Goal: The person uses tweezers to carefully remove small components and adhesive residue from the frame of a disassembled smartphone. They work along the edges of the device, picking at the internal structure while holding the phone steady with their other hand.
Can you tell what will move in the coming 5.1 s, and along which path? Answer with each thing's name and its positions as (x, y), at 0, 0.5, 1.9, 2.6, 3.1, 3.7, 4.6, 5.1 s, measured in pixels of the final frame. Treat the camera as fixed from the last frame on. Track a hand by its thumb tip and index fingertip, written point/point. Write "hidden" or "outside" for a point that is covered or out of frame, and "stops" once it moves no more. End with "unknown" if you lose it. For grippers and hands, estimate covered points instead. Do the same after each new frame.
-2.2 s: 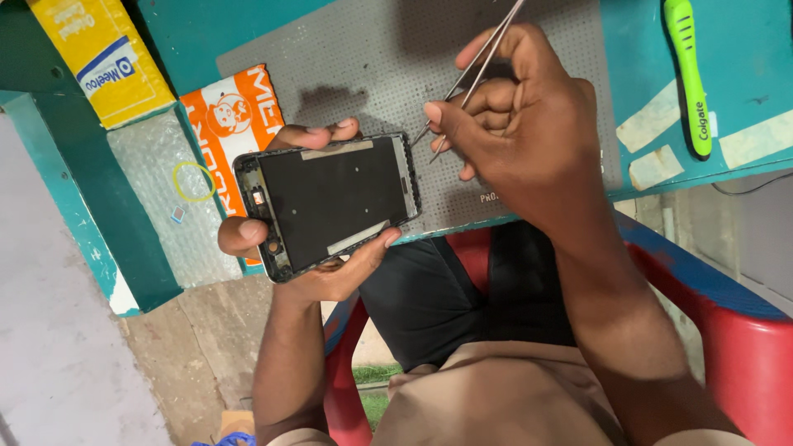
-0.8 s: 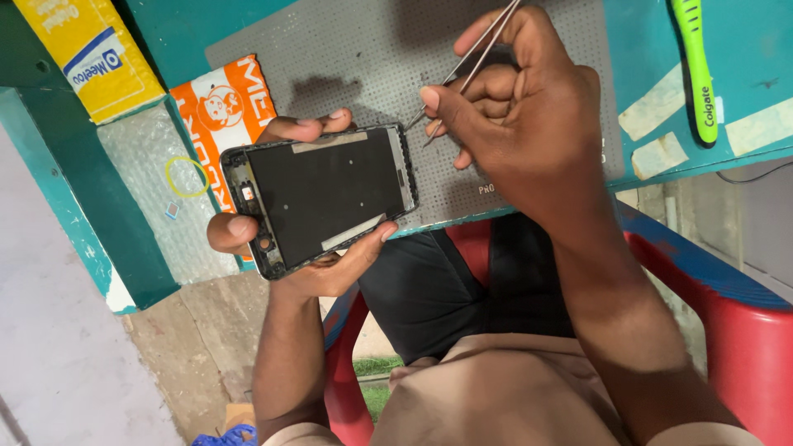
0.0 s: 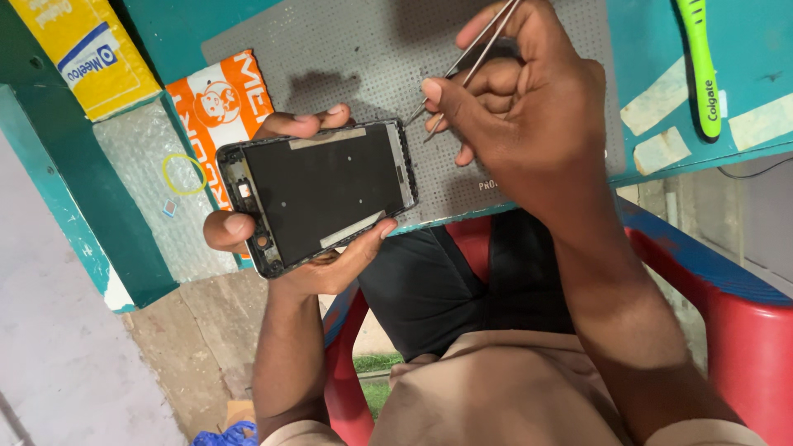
left hand: (392, 231)/(289, 159) (391, 226)/(294, 154) (398, 220)/(280, 182) (398, 211)/(271, 199) (394, 222)/(296, 151) (400, 210)/(272, 197) (395, 217)/(285, 168) (399, 213)/(276, 192)

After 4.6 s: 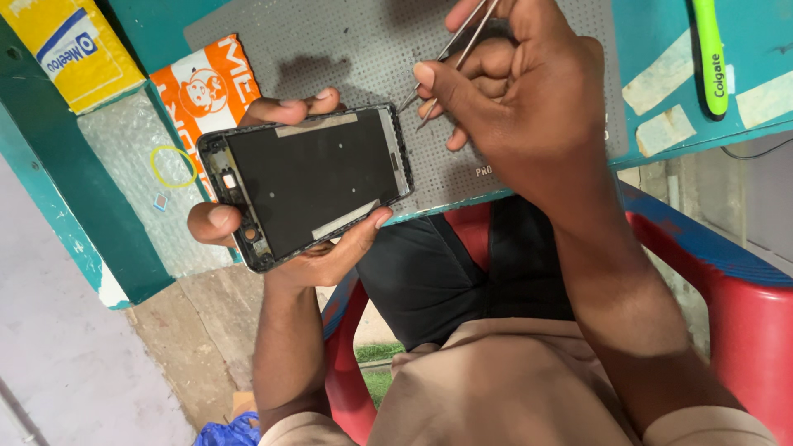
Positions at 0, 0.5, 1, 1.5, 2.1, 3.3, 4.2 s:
metal tweezers: (463, 38) (461, 41) (461, 37) (466, 36) (463, 39) (491, 39) (529, 72)
left hand: (389, 210)/(269, 162) (394, 206)/(259, 189) (389, 209)/(269, 151) (391, 201)/(247, 200) (394, 205)/(261, 193) (379, 218)/(252, 168) (382, 218)/(282, 138)
right hand: (424, 64)/(456, 19) (421, 65)/(452, 20) (422, 62)/(454, 18) (428, 62)/(459, 17) (425, 70)/(455, 27) (457, 37)/outside (440, 127)/(469, 87)

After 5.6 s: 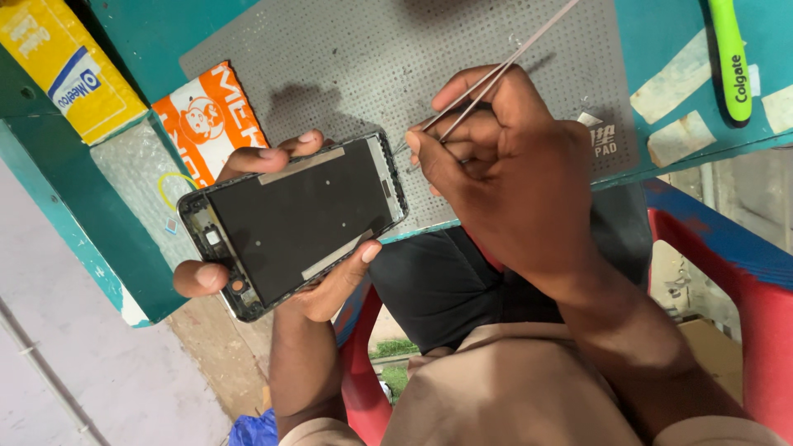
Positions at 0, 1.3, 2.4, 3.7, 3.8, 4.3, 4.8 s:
disassembled black smartphone: (295, 222) (293, 219) (296, 218) (296, 225) (297, 224) (416, 299) (407, 269)
metal tweezers: (488, 81) (485, 85) (476, 86) (472, 87) (473, 85) (518, 242) (548, 270)
left hand: (372, 255)/(270, 190) (381, 234)/(277, 171) (383, 237)/(281, 173) (387, 240)/(249, 225) (385, 243)/(250, 218) (447, 325)/(383, 296) (441, 298)/(381, 262)
right hand: (415, 135)/(446, 102) (419, 136)/(451, 106) (418, 138)/(449, 105) (415, 134)/(444, 101) (415, 132)/(444, 99) (479, 268)/(494, 251) (500, 255)/(512, 243)

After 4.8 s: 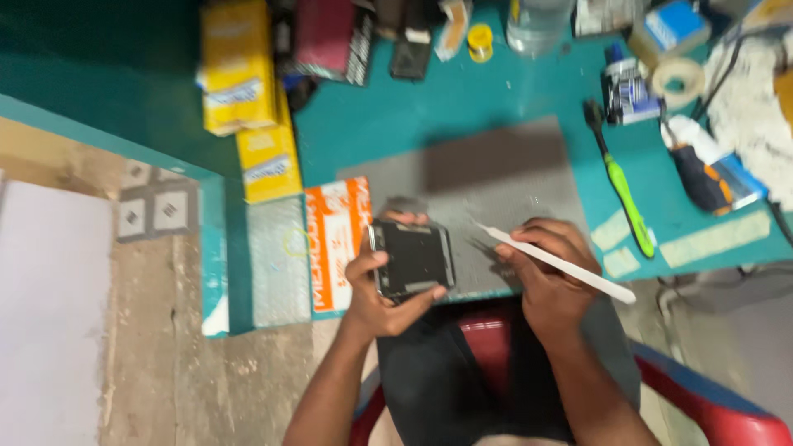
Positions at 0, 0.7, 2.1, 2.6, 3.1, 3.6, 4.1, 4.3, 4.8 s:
disassembled black smartphone: (411, 258) (333, 220) (296, 209) (293, 219) (292, 214) (292, 212) (290, 209) stops
metal tweezers: (554, 261) (511, 277) (475, 263) (474, 260) (474, 268) (473, 263) (473, 263) (475, 263) (471, 257)
left hand: (445, 288)/(386, 249) (348, 266)/(330, 166) (281, 244)/(277, 170) (217, 289)/(279, 182) (369, 236)/(282, 166) (377, 237)/(284, 171) (376, 230)/(278, 167) (375, 230)/(281, 171) (380, 222)/(272, 168)
right hand: (506, 246)/(518, 234) (505, 291)/(502, 251) (476, 267)/(468, 241) (472, 261)/(466, 234) (473, 271)/(466, 244) (471, 267)/(466, 236) (471, 265)/(464, 237) (470, 265)/(465, 236) (467, 259)/(463, 231)

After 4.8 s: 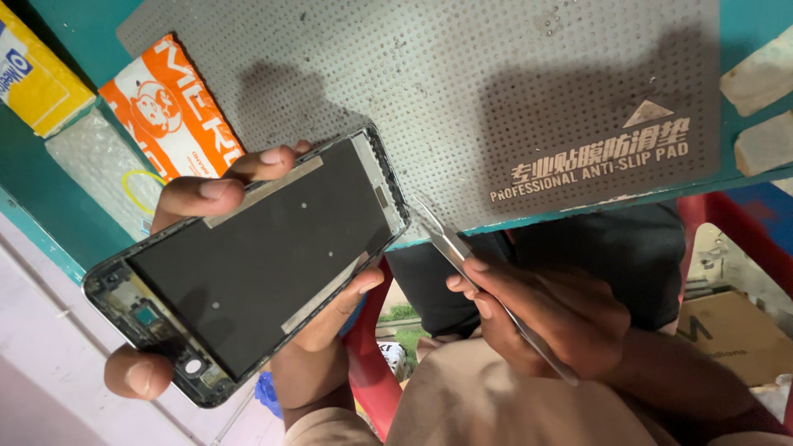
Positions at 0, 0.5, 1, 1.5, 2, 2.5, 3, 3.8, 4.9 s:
metal tweezers: (489, 285) (496, 290) (494, 287) (498, 287) (498, 289) (506, 294) (507, 294) (505, 293) (522, 270)
left hand: (373, 272)/(234, 203) (356, 296)/(242, 200) (319, 316)/(244, 189) (320, 317)/(239, 191) (205, 345)/(220, 190) (204, 353)/(217, 172) (356, 299)/(248, 197) (197, 345)/(225, 194) (367, 299)/(244, 190)
right hand: (484, 283)/(479, 256) (487, 289)/(481, 259) (486, 282)/(481, 254) (491, 284)/(484, 256) (490, 287)/(484, 257) (493, 291)/(487, 261) (491, 297)/(484, 264) (495, 295)/(488, 259) (516, 280)/(489, 236)

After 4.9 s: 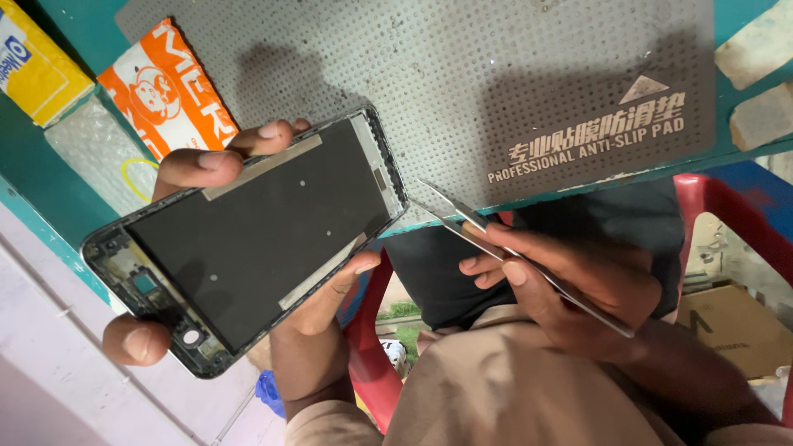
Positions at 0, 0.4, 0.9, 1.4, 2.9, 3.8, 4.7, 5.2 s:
metal tweezers: (517, 259) (520, 252) (527, 248) (530, 240) (502, 272) stops
left hand: (360, 281)/(240, 176) (372, 272)/(242, 179) (360, 288)/(239, 180) (374, 274)/(242, 175) (348, 292)/(232, 172) (351, 292)/(231, 171) (349, 296)/(232, 175) (358, 293)/(235, 173)
right hand: (511, 268)/(484, 226) (518, 261)/(494, 222) (525, 252)/(497, 218) (527, 240)/(503, 212) (491, 277)/(482, 235) (490, 279)/(481, 237) (486, 276)/(475, 233) (487, 271)/(476, 227)

